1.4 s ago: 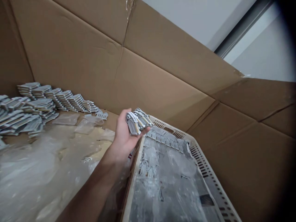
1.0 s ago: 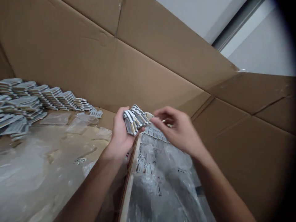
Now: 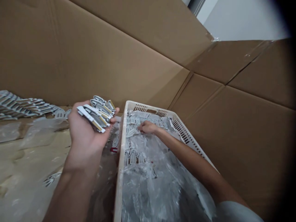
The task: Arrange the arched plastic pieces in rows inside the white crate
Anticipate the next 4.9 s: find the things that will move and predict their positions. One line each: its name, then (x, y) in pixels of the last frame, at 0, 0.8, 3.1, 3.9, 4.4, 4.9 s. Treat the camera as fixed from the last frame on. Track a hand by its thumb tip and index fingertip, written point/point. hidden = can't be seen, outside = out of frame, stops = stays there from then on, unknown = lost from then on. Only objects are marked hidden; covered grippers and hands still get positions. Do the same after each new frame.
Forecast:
white arched plastic piece: hidden hidden (122, 115) (147, 130) (146, 130) hidden
white arched plastic piece: hidden hidden (110, 118) (109, 117) (110, 117) (121, 139)
left hand: (92, 100)/(97, 101) (90, 98)/(94, 98) (105, 100)/(107, 103) (106, 101)/(105, 104) (110, 104)/(108, 106) unknown
right hand: (138, 129)/(142, 133) (130, 131)/(134, 129) (123, 112)/(126, 118) (148, 130)/(149, 129) (145, 126)/(148, 128) (125, 131)/(111, 135)

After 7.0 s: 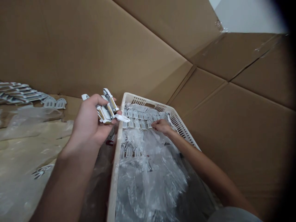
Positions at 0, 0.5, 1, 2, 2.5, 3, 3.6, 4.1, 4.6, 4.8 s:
stack of white arched plastic pieces: (105, 108) (107, 111) (113, 111) (122, 112) (119, 112) (122, 115) (124, 114) (116, 116) (120, 112) (121, 112)
white arched plastic piece: (122, 118) (124, 121) (133, 115) (153, 125) stops
white arched plastic piece: hidden hidden hidden (135, 114) (158, 117) (159, 126) stops
white arched plastic piece: hidden hidden hidden hidden hidden (130, 115) (140, 114) (165, 117) (163, 123) (163, 125)
right hand: (152, 126)/(154, 128) (146, 119)/(146, 123) (137, 120)/(136, 119) (151, 117)/(153, 120) (157, 116)/(161, 120) (158, 125)/(159, 126) (139, 113)/(138, 118) (167, 118)/(168, 116) unknown

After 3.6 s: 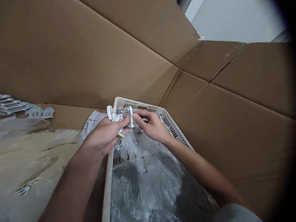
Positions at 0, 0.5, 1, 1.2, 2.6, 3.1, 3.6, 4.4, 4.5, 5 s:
stack of white arched plastic pieces: (115, 119) (107, 121) (112, 117) (112, 117) (114, 118) (123, 118) hidden hidden hidden hidden
white arched plastic piece: (131, 117) (158, 118) (156, 124) (156, 127) (154, 127) (154, 127) hidden hidden hidden hidden
white arched plastic piece: hidden hidden (119, 117) (122, 117) (160, 126) hidden hidden hidden hidden hidden
white arched plastic piece: hidden hidden (102, 114) (103, 114) (114, 117) (124, 118) (128, 126) (130, 135) (128, 137) (118, 140)
left hand: (134, 117)/(131, 118) (113, 117)/(111, 111) (116, 114)/(117, 108) (119, 114)/(117, 108) (115, 113)/(120, 114) (124, 114)/(124, 118) (124, 121)/(129, 114) (113, 112)/(114, 107) (112, 112)/(113, 107) (92, 106)/(94, 102)
right hand: (129, 117)/(130, 121) (159, 119)/(160, 117) unknown

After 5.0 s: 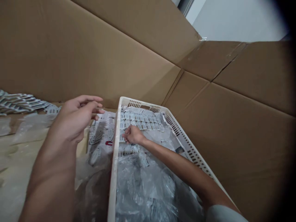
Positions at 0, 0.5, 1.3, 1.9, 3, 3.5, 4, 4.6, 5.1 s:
white arched plastic piece: hidden hidden hidden hidden (139, 132) (132, 134) (128, 140) stops
white arched plastic piece: hidden hidden hidden hidden (63, 121) (75, 119) (92, 117) (132, 118) (137, 134)
white arched plastic piece: hidden hidden hidden hidden (30, 114) (49, 106) (71, 96) (118, 100) (120, 102)
small clear plastic bag: hidden (61, 133) (61, 133) (61, 133) (71, 109) (72, 119) (72, 130) stops
left hand: (101, 104)/(103, 100) (97, 157)/(102, 135) (111, 133)/(105, 127) (111, 125)/(107, 127) (63, 113)/(51, 109) unknown
right hand: (122, 136)/(126, 134) (128, 127)/(132, 132) (134, 135)/(138, 140) (130, 134)/(133, 138) (139, 128)/(144, 131) (131, 133)/(133, 133) (120, 121)/(124, 122) (129, 121)/(139, 127) (135, 134)/(139, 132)

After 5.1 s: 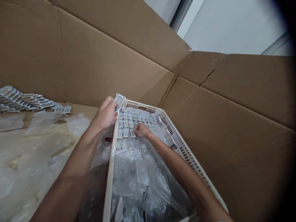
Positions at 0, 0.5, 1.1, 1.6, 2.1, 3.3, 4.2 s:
white arched plastic piece: (119, 101) (130, 112) (144, 125) (139, 133) hidden (137, 134) (137, 134)
small stack of white arched plastic pieces: (43, 102) (43, 102) (43, 102) (43, 102) (43, 102) (43, 102) (57, 96)
left hand: (118, 103)/(115, 105) (128, 114)/(127, 115) (131, 113)/(129, 106) (122, 109)/(123, 106) (95, 103)/(99, 109) (23, 115)/(7, 101) (73, 94)/(66, 96)
right hand: (133, 132)/(136, 131) (132, 113)/(131, 104) (144, 126)/(147, 129) (139, 133)/(141, 131) (140, 125)/(142, 128) (133, 133)/(135, 137) (153, 123)/(153, 127)

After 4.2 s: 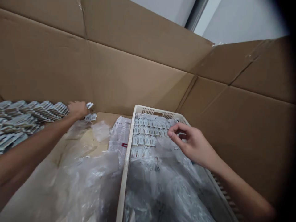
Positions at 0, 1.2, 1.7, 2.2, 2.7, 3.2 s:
small stack of white arched plastic pieces: (87, 107) (133, 122) (137, 122) (138, 121) (139, 119) (145, 124)
white arched plastic piece: hidden (161, 123) (161, 139) (158, 141) stops
left hand: (98, 104)/(93, 107) (141, 123)/(139, 119) (147, 122)/(144, 121) unknown
right hand: (167, 133)/(168, 137) (158, 124)/(166, 126) (160, 140)/(164, 139) (158, 134)/(159, 136) (150, 125)/(150, 123) unknown

